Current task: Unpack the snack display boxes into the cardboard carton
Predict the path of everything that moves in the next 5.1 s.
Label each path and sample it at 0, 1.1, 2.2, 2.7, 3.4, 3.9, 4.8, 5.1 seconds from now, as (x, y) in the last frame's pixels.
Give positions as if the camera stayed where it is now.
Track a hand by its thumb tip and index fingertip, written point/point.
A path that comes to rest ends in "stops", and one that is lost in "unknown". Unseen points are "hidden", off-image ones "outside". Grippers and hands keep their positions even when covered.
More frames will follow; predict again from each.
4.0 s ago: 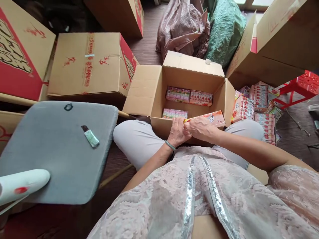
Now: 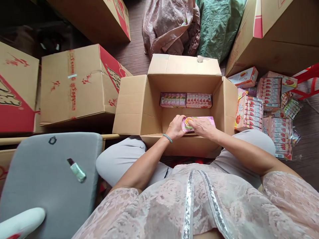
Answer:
purple passion fruit snack box: (198, 124) (174, 114) (174, 117) (175, 121) (183, 115) (196, 128) stops
purple passion fruit snack box: (173, 100) (173, 100) (173, 100) (173, 100) (173, 100) (173, 100) (170, 104) (167, 115)
pink strawberry snack box: (199, 100) (199, 100) (199, 100) (199, 100) (199, 100) (199, 100) (199, 105) (199, 113)
small pale utility knife: hidden (196, 114) (185, 115) (190, 119) (213, 92) (220, 95) (216, 99) (215, 99)
left hand: (186, 130)/(186, 119) (164, 123)/(160, 111) (164, 126)/(164, 113) (166, 128)/(166, 116) (173, 122)/(169, 109) (193, 122)/(190, 118) (194, 112)/(194, 104) (189, 117)/(190, 109)
right hand: (193, 125)/(190, 125) (199, 116)/(197, 117) (191, 115)/(190, 117) (196, 119)/(195, 120) (214, 93)/(215, 96) (220, 95)/(221, 100) (217, 99)/(218, 103) (216, 99)/(217, 103)

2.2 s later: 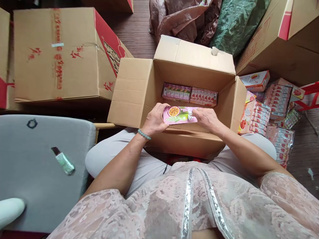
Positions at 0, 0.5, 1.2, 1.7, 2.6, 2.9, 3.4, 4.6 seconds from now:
purple passion fruit snack box: (180, 115) (182, 119) (189, 112) (198, 126) stops
purple passion fruit snack box: (176, 92) (176, 92) (176, 92) (176, 92) (173, 96) (169, 108) (173, 104) (185, 103)
pink strawberry snack box: (204, 97) (204, 97) (204, 97) (204, 97) (204, 103) (202, 112) (207, 109) (200, 137)
small pale utility knife: (191, 113) (195, 117) (226, 93) (231, 97) (226, 101) (225, 100) (232, 92) hidden
left hand: (168, 122)/(170, 108) (170, 125)/(171, 112) (177, 118)/(174, 104) (196, 120)/(192, 115) (198, 109)/(198, 100) (191, 114)/(194, 105) (194, 113)/(194, 105) (179, 143)/(178, 134)
right hand: (198, 114)/(195, 115) (202, 119)/(200, 119) (227, 94)/(226, 98) (232, 97)/(231, 102) (227, 100)/(227, 105) (226, 100)/(226, 105) (235, 91)/(230, 96) (185, 147)/(186, 144)

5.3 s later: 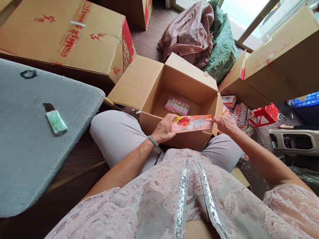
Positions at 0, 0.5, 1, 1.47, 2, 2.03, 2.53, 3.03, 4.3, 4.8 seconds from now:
purple passion fruit snack box: (177, 107) (177, 107) (177, 107) (178, 109) (175, 113) (176, 113) (176, 106) (188, 122) (192, 122) hidden
pink strawberry snack box: (192, 123) (198, 107) (194, 118) (191, 126) stops
small pale utility knife: (212, 120) (219, 110) (218, 107) (212, 111) (212, 111) (212, 111) (215, 105) (196, 118) hidden (76, 110)
left hand: (172, 131)/(178, 118) (180, 110)/(180, 98) unknown
right hand: (217, 121)/(214, 122) (222, 111)/(220, 116) (218, 108)/(217, 112) (212, 111)/(212, 116) (212, 111)/(213, 116) (211, 111)/(213, 116) (215, 105)/(214, 110) (201, 118)/(197, 120) unknown

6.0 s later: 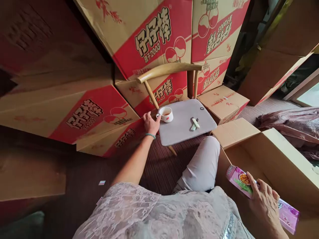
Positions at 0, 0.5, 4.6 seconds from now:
purple passion fruit snack box: (262, 198) (261, 199) (257, 189)
left hand: (160, 116)/(153, 112) (168, 112)/(163, 119) (175, 114)/(170, 107)
right hand: (255, 190)/(250, 172) (253, 193)/(246, 173) (244, 186)/(248, 170)

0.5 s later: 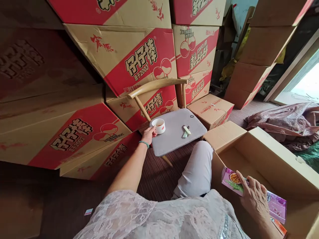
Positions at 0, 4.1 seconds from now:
purple passion fruit snack box: (254, 194) (249, 184)
left hand: (158, 123)/(154, 130) (165, 124)/(161, 118)
right hand: (247, 190)/(238, 171) (238, 184)/(240, 168)

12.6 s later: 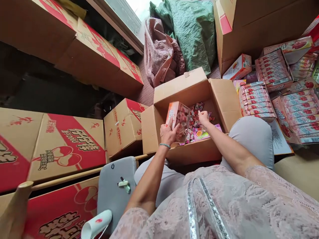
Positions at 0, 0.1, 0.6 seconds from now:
pink strawberry snack box: (178, 121) (172, 123) (163, 127)
left hand: (177, 125)/(169, 118) (176, 129)/(169, 122) (167, 136)/(159, 131)
right hand: (198, 111)/(199, 114) (203, 111)/(203, 113) (201, 125)/(205, 122)

